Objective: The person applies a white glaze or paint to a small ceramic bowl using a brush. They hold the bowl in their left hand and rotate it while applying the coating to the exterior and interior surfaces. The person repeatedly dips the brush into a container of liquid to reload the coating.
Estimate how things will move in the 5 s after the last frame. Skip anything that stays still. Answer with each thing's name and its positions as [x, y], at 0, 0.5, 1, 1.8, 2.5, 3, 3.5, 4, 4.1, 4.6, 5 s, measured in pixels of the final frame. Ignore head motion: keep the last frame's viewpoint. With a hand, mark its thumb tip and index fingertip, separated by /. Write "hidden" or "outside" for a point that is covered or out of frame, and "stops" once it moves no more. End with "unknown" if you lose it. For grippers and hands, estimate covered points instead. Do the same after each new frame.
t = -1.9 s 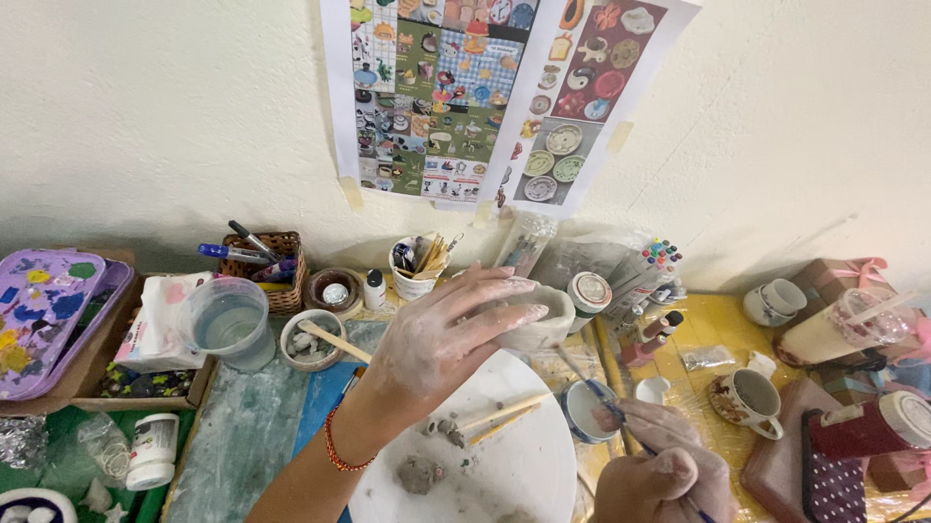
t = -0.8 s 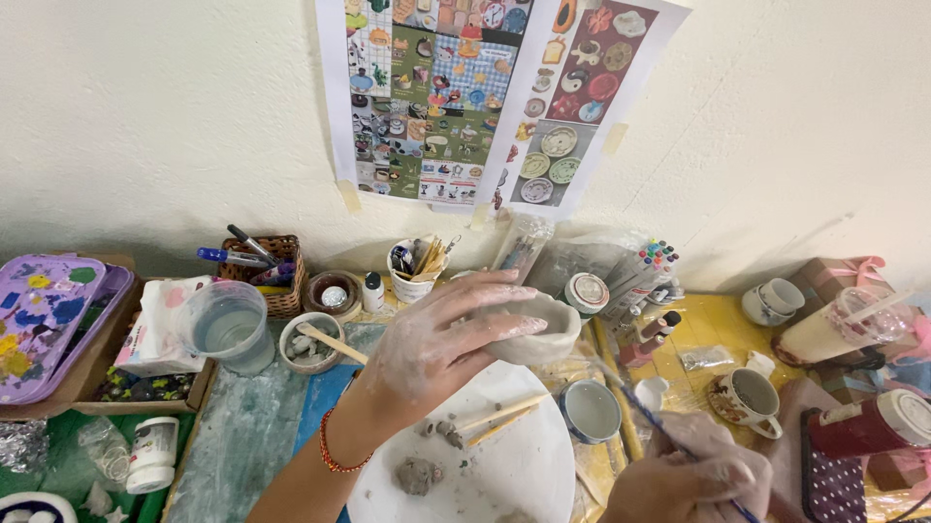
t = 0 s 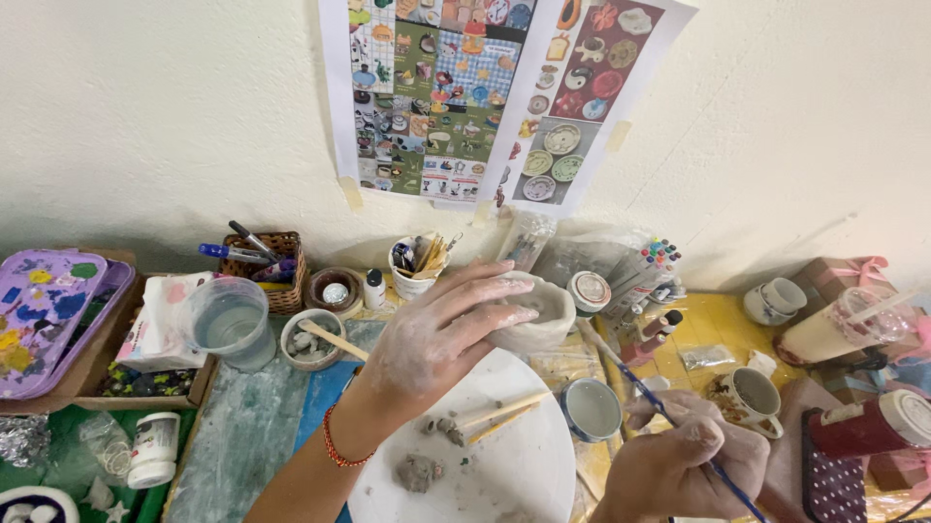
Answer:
small grey clay bowl: [524, 312] [527, 312] [529, 320] [527, 333] [562, 354] [547, 325] [547, 323] [549, 319] [549, 312] stops
long blue paintbrush: [672, 420] [574, 430] [679, 423] [710, 414] [665, 404] [668, 441] [688, 438] [654, 446] [611, 438] [628, 437] [603, 437]
left hand: [497, 343]/[526, 311] [501, 345]/[515, 316] [502, 346]/[508, 323] [512, 356]/[495, 333] [531, 374]/[546, 344] [508, 351]/[533, 315] [512, 348]/[538, 314] [516, 348]/[536, 315] [517, 341]/[535, 309] stops
right hand: [704, 432]/[690, 423] [586, 449]/[601, 426] [703, 437]/[696, 419] [751, 412]/[710, 400] [568, 383]/[602, 365] [692, 411]/[640, 402] [720, 416]/[681, 426] [692, 461]/[667, 429] [631, 471]/[626, 450] [650, 460]/[648, 435] [611, 447]/[602, 417]

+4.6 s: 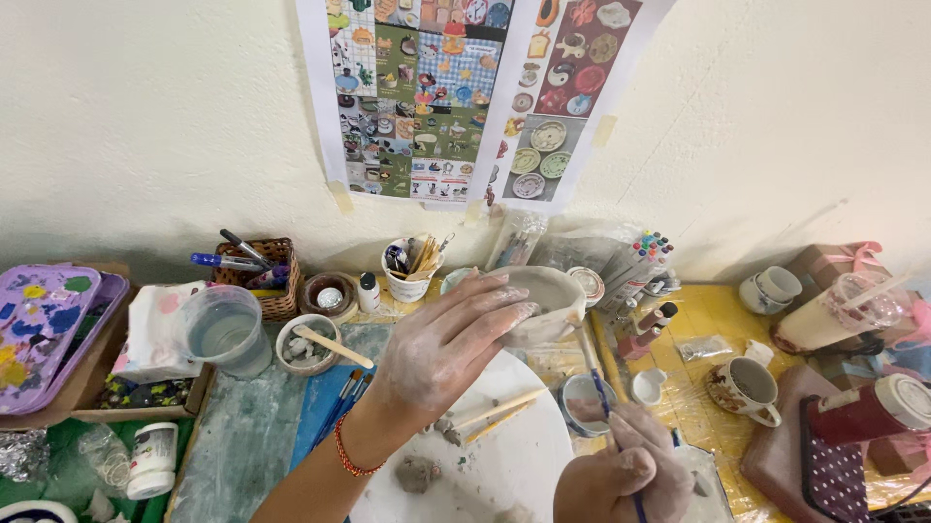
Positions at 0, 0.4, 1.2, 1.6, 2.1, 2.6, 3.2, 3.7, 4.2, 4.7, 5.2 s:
small grey clay bowl: [531, 305] [527, 304] [522, 302] [525, 306] [522, 302] [527, 319] [535, 328] [537, 330] [541, 316] [534, 313] [533, 318]
long blue paintbrush: [615, 433] [590, 433] [619, 442] [640, 420] [642, 427] [628, 441] [659, 442] [687, 439] [622, 456] [696, 453] [697, 447]
left hand: [503, 335]/[521, 303] [498, 336]/[519, 302] [495, 332]/[515, 302] [499, 337]/[510, 312] [496, 332]/[515, 309] [496, 347]/[513, 318] [505, 358]/[518, 324] [507, 358]/[528, 324] [510, 342]/[528, 315] [505, 339]/[511, 308] [504, 341]/[505, 317]
right hand: [637, 455]/[636, 431] [597, 444]/[589, 414] [660, 466]/[624, 427] [668, 430]/[646, 419] [671, 431]/[641, 418] [674, 464]/[617, 431] [712, 439]/[677, 426] [751, 444]/[687, 418] [675, 464]/[650, 453] [745, 448]/[702, 429] [705, 406]/[669, 415]

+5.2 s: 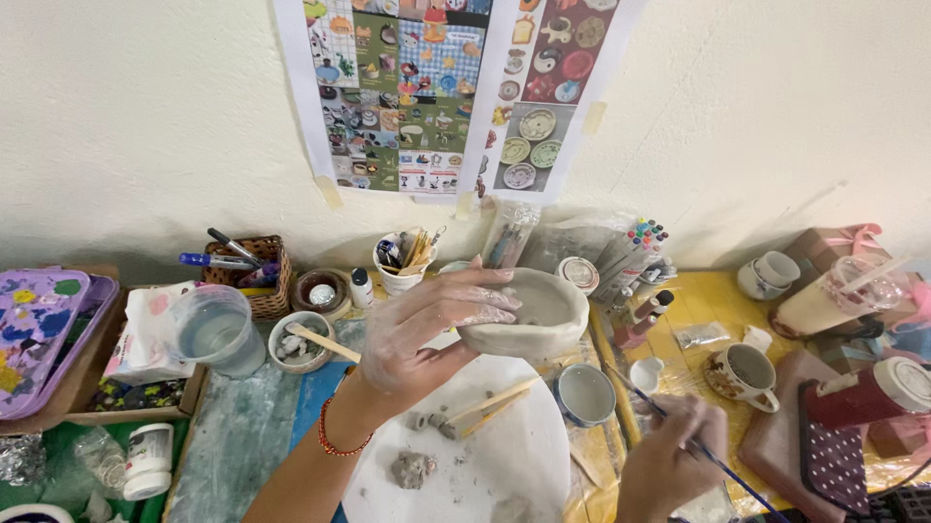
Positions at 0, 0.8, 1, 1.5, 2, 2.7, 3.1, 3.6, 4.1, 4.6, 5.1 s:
long blue paintbrush: [692, 440] [710, 455] [692, 436] [619, 436] [634, 428] [670, 440] [687, 442] [701, 438] [686, 447] [672, 463] [623, 452]
left hand: [495, 337]/[494, 314] [502, 339]/[514, 309] [508, 346]/[519, 320] [500, 332]/[515, 309] stops
right hand: [700, 399]/[664, 409] [748, 443]/[688, 436] [710, 415]/[663, 406] [643, 463]/[629, 417] [658, 447]/[649, 409] [695, 455]/[672, 422] [711, 452]/[692, 421] [733, 451]/[706, 415] [723, 461]/[697, 427] [689, 477]/[672, 434] [646, 471]/[639, 431]

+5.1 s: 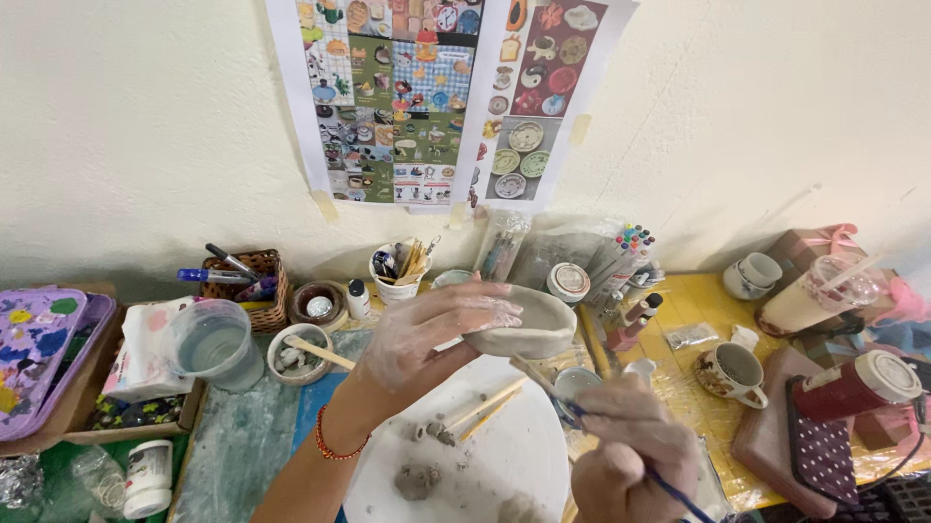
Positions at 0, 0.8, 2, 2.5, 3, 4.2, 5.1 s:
small grey clay bowl: [519, 323] [518, 325] [501, 316] [489, 321] [492, 323] [479, 427] outside
long blue paintbrush: [611, 443] [681, 436] [613, 349] [653, 431] [614, 423] outside outside
left hand: [491, 349]/[501, 316] [488, 348]/[499, 313] [482, 340]/[496, 301] [478, 345]/[482, 312] [482, 346]/[491, 315] [479, 458]/[465, 417] outside
right hand: [632, 459]/[626, 423] [693, 428]/[682, 406] [529, 331]/[595, 352] [649, 395]/[624, 409] [593, 410]/[602, 408] [566, 517]/[561, 512] outside

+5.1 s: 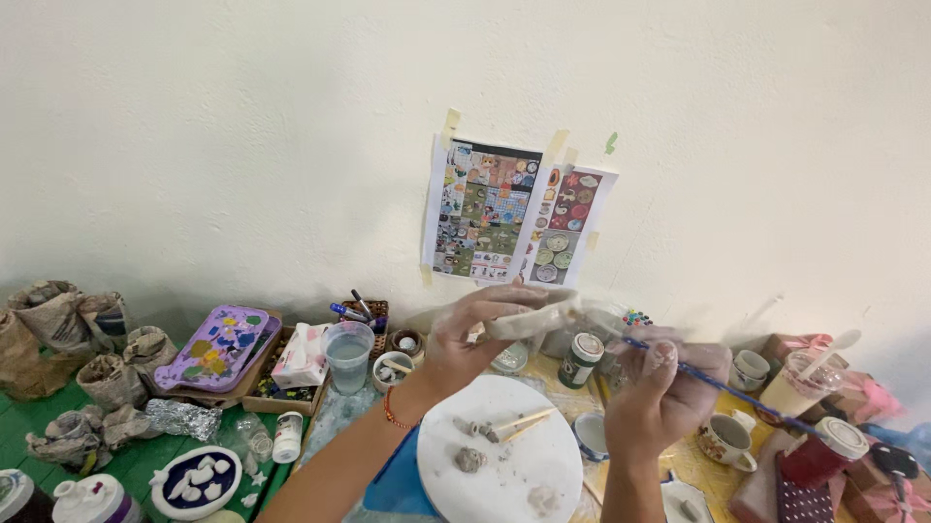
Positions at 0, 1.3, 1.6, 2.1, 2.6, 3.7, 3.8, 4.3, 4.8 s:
small grey clay bowl: [531, 315] [410, 262] [392, 258] [367, 254] [360, 255] [353, 250] [350, 252] [356, 250] [369, 254]
long blue paintbrush: [691, 373] [535, 261] [478, 254] [472, 233] [465, 237] [465, 232] [472, 233] [464, 236] [473, 234]
left hand: [524, 340]/[523, 316] [407, 278]/[401, 257] [392, 279]/[379, 257] [373, 272]/[357, 252] [363, 273]/[351, 255] [356, 267]/[340, 250] [355, 267]/[338, 249] [358, 267]/[344, 251] [370, 275]/[354, 250]
right hand: [664, 349]/[667, 353] [505, 248]/[510, 253] [465, 245]/[467, 250] [438, 227]/[441, 228] [441, 226]/[447, 233] [440, 220]/[445, 226] [447, 224]/[449, 230] [432, 232]/[436, 232] [450, 229]/[453, 231]

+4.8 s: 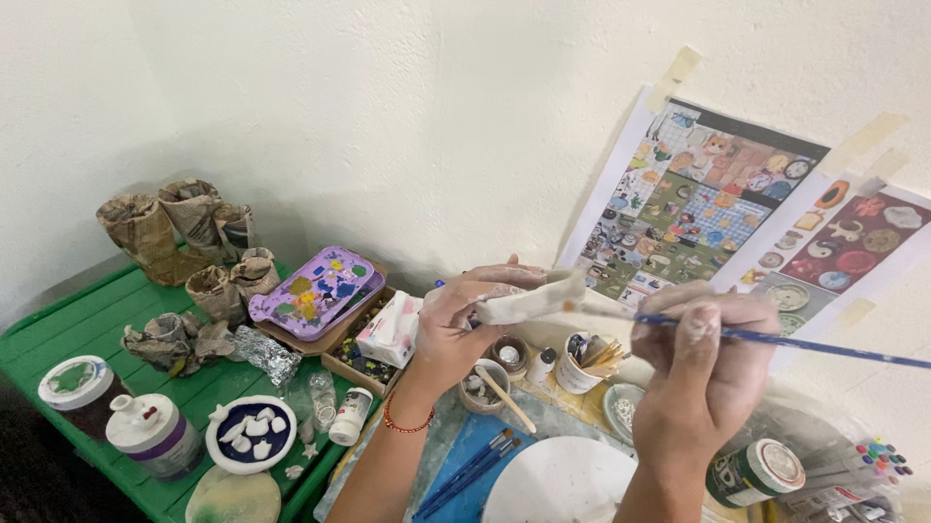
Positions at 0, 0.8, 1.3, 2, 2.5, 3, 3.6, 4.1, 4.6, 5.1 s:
small grey clay bowl: [531, 298] [530, 294] [541, 298] [541, 291] [562, 312] [542, 294] [542, 296] [536, 293] stops
long blue paintbrush: [742, 334] [743, 349] [702, 360] [725, 356] [722, 380] [672, 354] [658, 357] [662, 375] [694, 333] [728, 331]
left hand: [522, 325]/[513, 290] [523, 321]/[514, 283] [531, 330]/[522, 288] [534, 319]/[525, 279] [537, 342]/[537, 297] [534, 322]/[521, 281] [525, 323]/[517, 280] [523, 321]/[513, 278] [517, 318]/[510, 277] [523, 319]/[519, 277]
right hand: [692, 309]/[698, 313] [673, 310]/[679, 316] [627, 324]/[632, 325] [676, 329]/[680, 322] [675, 342]/[684, 340] [624, 326]/[649, 328] [597, 324]/[634, 326] [611, 318]/[640, 320] [642, 314]/[637, 309] [678, 308]/[671, 303]

